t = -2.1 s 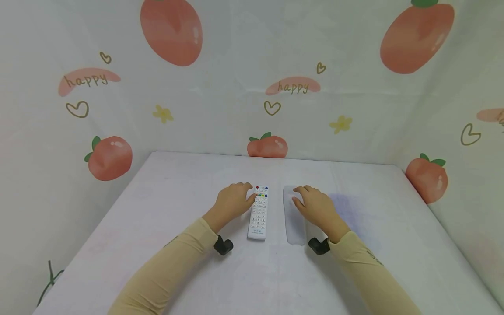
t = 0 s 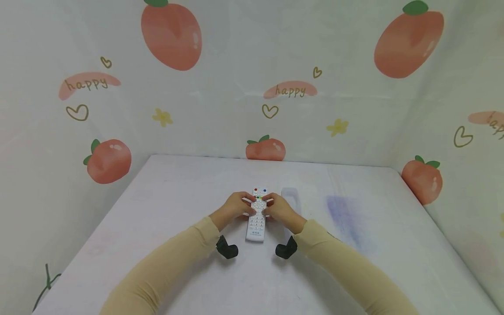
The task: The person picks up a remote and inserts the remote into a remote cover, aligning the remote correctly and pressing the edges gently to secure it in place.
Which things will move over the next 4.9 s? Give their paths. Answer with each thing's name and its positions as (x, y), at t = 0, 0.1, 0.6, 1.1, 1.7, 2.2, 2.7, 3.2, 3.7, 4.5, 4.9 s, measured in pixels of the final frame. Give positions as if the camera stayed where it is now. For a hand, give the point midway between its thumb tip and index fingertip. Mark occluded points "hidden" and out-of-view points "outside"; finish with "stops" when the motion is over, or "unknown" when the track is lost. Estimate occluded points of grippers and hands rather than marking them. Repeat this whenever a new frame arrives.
white remote control: (257, 214) (257, 213) (259, 207) (262, 203) (265, 193) (266, 194) (264, 204) stops
left hand: (253, 208) (253, 208) (255, 201) (257, 197) (257, 193) (259, 195) (257, 189) stops
right hand: (260, 208) (260, 208) (262, 202) (266, 203) (269, 195) (269, 190) (269, 192) (268, 195) (282, 188) (298, 192) (296, 198)

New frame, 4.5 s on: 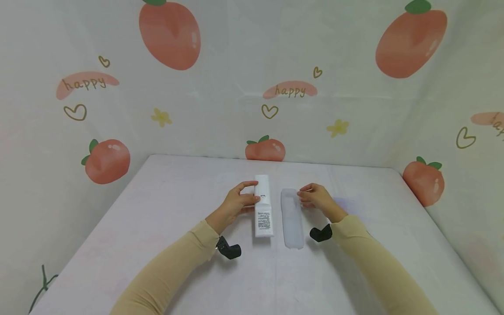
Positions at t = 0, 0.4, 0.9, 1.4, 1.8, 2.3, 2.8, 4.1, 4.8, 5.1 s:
white remote control: (263, 205) (263, 204) (268, 189) (272, 180) (273, 182) (277, 182) (284, 184) (287, 187) (290, 174) (291, 177)
translucent remote cover: (292, 217) (292, 217) (292, 218) (293, 218) (293, 218) (293, 218) (294, 221) (293, 228) (288, 217) (287, 220)
left hand: (256, 191) (256, 192) (256, 178) (260, 175) (262, 179) (266, 177) (274, 176) (279, 179) (277, 195) (276, 195)
right hand: (297, 193) (295, 199) (296, 200) (297, 200) (297, 200) (298, 200) (297, 201) (288, 192) (292, 179) (292, 181)

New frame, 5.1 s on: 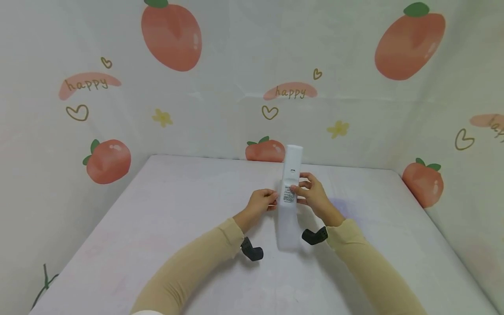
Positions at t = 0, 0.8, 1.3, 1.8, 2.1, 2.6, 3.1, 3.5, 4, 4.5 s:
white remote control: (291, 178) (285, 179) (283, 175) (278, 174) (280, 175) (283, 178) (289, 176) (286, 177) (282, 180) (275, 172)
translucent remote cover: (287, 220) (278, 219) (277, 214) (277, 211) (283, 213) (283, 216) (287, 212) (280, 215) (278, 216) (276, 207)
left hand: (276, 195) (274, 190) (276, 189) (274, 188) (276, 191) (278, 193) (276, 192) (273, 188) (273, 186) (273, 183)

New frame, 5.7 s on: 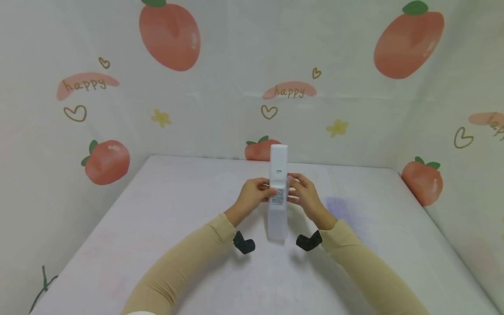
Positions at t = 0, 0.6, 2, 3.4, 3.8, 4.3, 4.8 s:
white remote control: (278, 178) (289, 177) (283, 178) (284, 182) (282, 184) (283, 182) (286, 180)
left hand: (275, 189) (274, 190) (277, 187) (273, 186) (270, 184) stops

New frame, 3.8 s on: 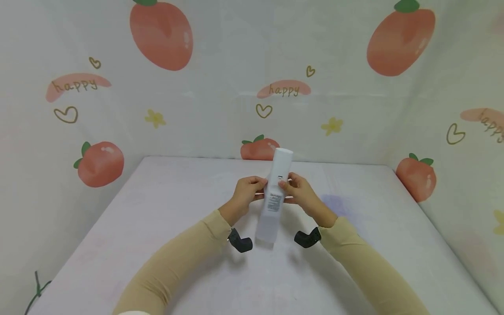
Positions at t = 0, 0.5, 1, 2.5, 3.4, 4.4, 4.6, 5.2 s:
translucent remote cover: (271, 212) (269, 210) (272, 208) (274, 209) (276, 210) (273, 210) (272, 201) (274, 207)

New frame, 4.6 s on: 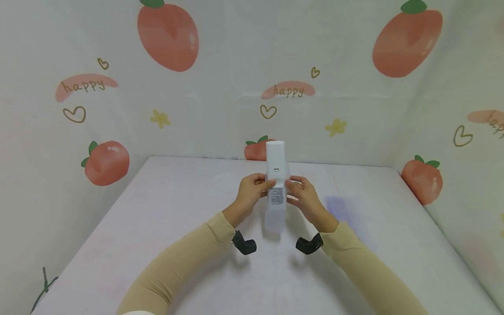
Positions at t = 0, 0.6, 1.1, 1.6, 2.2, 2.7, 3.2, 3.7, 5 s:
white remote control: (276, 176) (277, 181) (277, 181) (281, 185) (282, 188) (276, 189) (278, 190) (271, 183) (275, 184)
translucent remote cover: (276, 201) (277, 207) (276, 206) (278, 209) (279, 213) (274, 214) (276, 214) (273, 208) (272, 207)
right hand: (285, 179) (285, 186) (285, 178) (283, 178) (282, 184) (276, 185) (278, 183) (280, 185) (283, 174)

